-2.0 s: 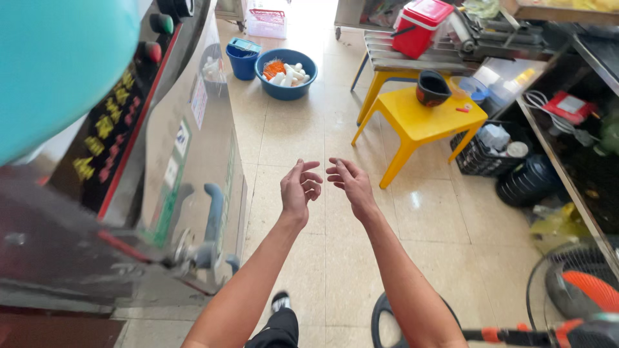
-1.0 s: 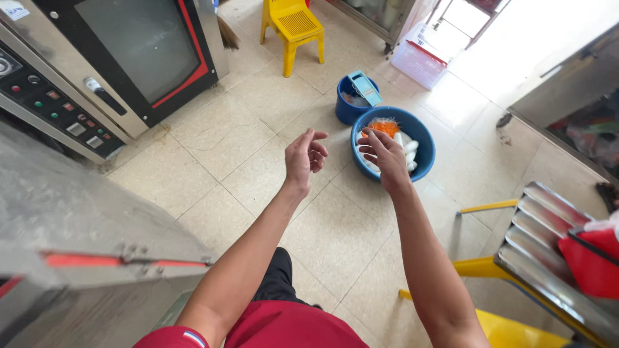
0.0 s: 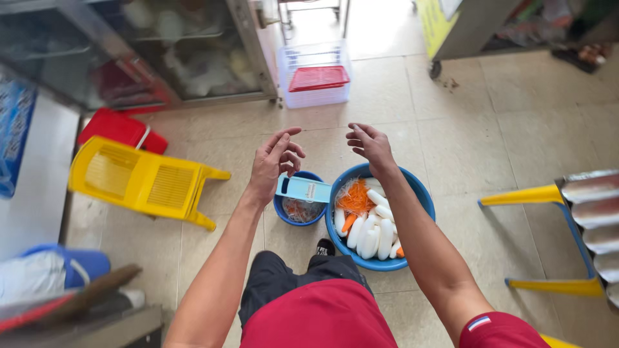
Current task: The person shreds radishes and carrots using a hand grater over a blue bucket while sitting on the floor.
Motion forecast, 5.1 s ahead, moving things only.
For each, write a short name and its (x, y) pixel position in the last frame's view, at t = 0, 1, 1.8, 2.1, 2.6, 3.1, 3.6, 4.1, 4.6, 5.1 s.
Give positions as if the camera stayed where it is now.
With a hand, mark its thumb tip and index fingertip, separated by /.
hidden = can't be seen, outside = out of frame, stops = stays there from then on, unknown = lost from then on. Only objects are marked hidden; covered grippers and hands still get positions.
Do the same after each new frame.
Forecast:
light blue hand grater: (305, 189) (305, 189) (305, 189) (305, 189) (306, 128) (338, 128) (350, 110) (334, 125) (314, 136) (317, 135)
small dark blue bucket: (301, 200) (301, 200) (301, 200) (301, 200) (301, 200) (301, 200) (301, 200) (300, 120) (309, 122) (317, 121)
small yellow plastic chair: (166, 186) (166, 186) (213, 173) (218, 160) (230, 146) stops
left hand: (286, 138)/(299, 131) (287, 56)/(303, 66) (345, 36)/(357, 47) (346, 70)/(355, 80) (331, 117)/(336, 119) (344, 113)/(342, 119) (357, 95)/(351, 108) (342, 109)/(336, 119) (325, 123)/(316, 130) (327, 122)/(317, 130)
right hand: (356, 129)/(350, 126) (311, 94)/(307, 97) (211, 172)/(212, 181) (209, 154)/(216, 163) (254, 123)/(254, 130) (330, 164)/(329, 170) (295, 159)/(303, 152) (330, 161)/(337, 166) (333, 164)/(332, 173) (374, 189)/(384, 195)

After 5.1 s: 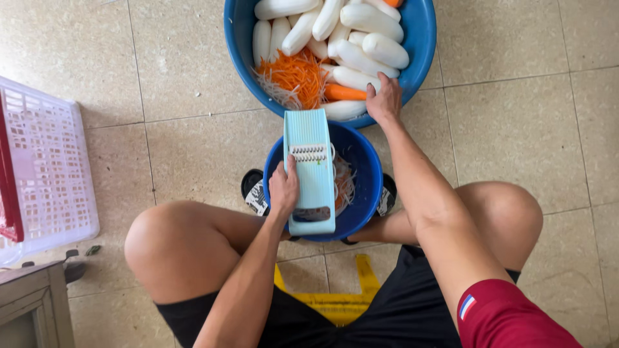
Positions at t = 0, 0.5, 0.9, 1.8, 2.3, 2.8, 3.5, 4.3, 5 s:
light blue hand grater: (309, 171) (306, 170) (302, 179) (288, 182) (291, 179) (288, 186) (290, 183) stops
peeled white radish: (385, 50) (379, 65) (382, 74) (311, 173) (307, 108) (306, 110) (311, 189) (307, 121) (311, 192)
right hand: (368, 85)/(379, 71) (379, 84)/(385, 51) (390, 73)/(391, 48) (303, 187)/(324, 151) (296, 123)/(318, 90) (298, 127)/(318, 90) (305, 197)/(323, 161) (298, 133)/(317, 99) (306, 205)/(323, 168)

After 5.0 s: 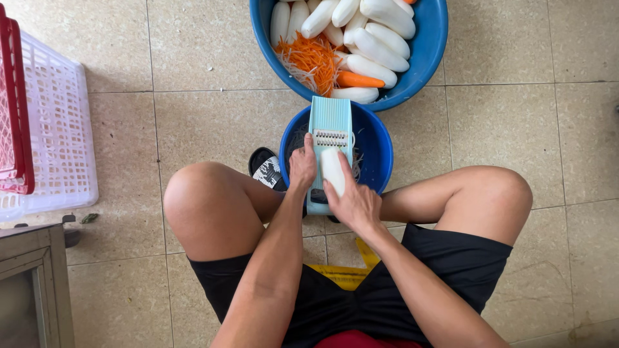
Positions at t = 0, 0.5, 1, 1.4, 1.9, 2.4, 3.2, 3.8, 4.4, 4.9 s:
peeled white radish: (334, 172) (334, 177) (338, 173) (334, 103) (333, 89) (334, 83) (339, 171) (358, 139) (367, 142) (344, 166)
right hand: (327, 185)/(345, 150) (327, 186)/(344, 150) (333, 176)/(348, 141) (325, 109)/(343, 80) (324, 95)/(344, 66) (324, 94)/(344, 64) (333, 176)/(348, 142) (375, 129)/(348, 141) (354, 157)/(350, 146) (337, 163)/(354, 135)

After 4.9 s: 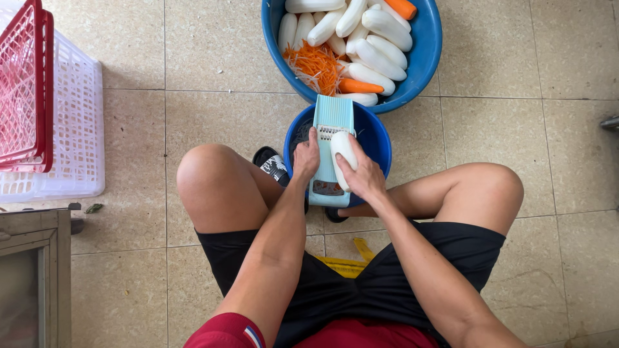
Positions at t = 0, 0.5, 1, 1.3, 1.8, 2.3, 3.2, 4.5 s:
light blue hand grater: (332, 151) (333, 150) (334, 149) (333, 150) (332, 149) (332, 150) (332, 150) (315, 139)
peeled white radish: (343, 159) (341, 92) (342, 89) (339, 157) (339, 157) (336, 157) (340, 137) (364, 144)
left hand: (313, 127)/(318, 146) (313, 127)/(319, 148) (313, 126)/(319, 146) (313, 126)/(318, 144) (312, 127)/(318, 147) (312, 128)/(319, 146) (312, 128)/(319, 151) (300, 125)/(314, 127)
right hand: (337, 155)/(353, 131) (333, 92)/(352, 72) (333, 92)/(353, 70) (332, 159)/(347, 133) (332, 159)/(345, 135) (330, 165)/(341, 138) (334, 143)/(346, 120) (361, 145)/(363, 134)

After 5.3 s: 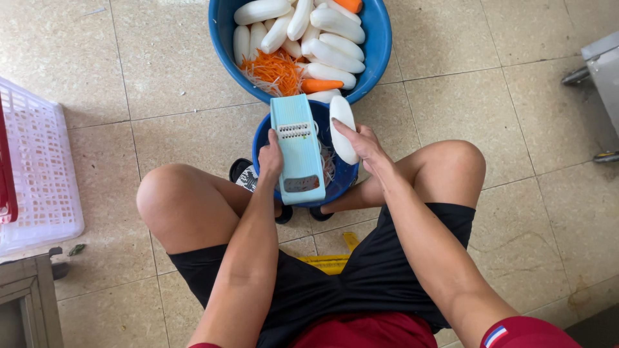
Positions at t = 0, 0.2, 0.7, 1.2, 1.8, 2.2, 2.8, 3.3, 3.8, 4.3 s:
light blue hand grater: (297, 149) (304, 150) (307, 149) (307, 150) stops
peeled white radish: (343, 129) (325, 125) (318, 150) (314, 149) (304, 104) (305, 123) (300, 89) stops
left hand: (271, 129)/(277, 148) (280, 130)/(288, 147) (284, 129)/(293, 145) (285, 130)/(294, 146) (284, 131)/(295, 147) stops
right hand: (336, 124)/(334, 127) (320, 119)/(324, 123) (316, 163)/(327, 133) (313, 158)/(321, 132) (299, 112)/(310, 83) (304, 135)/(316, 109) (295, 100)/(307, 76) stops

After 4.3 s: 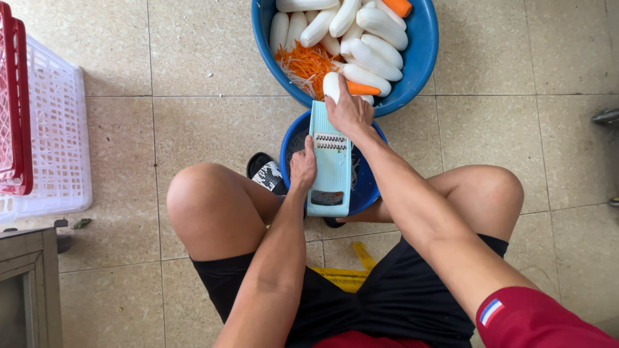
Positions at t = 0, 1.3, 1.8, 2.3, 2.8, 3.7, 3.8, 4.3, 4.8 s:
peeled white radish: (333, 92) (335, 179) (335, 178) (334, 171) (336, 152) (334, 167) (335, 168) (338, 108) (341, 100)
right hand: (327, 103)/(343, 76) (333, 191)/(344, 159) (333, 191)/(342, 162) (333, 183)/(345, 156) (335, 162)/(346, 139) (329, 181)/(345, 154) (331, 182)/(346, 154) (338, 116)/(350, 96) (336, 112)/(352, 91)

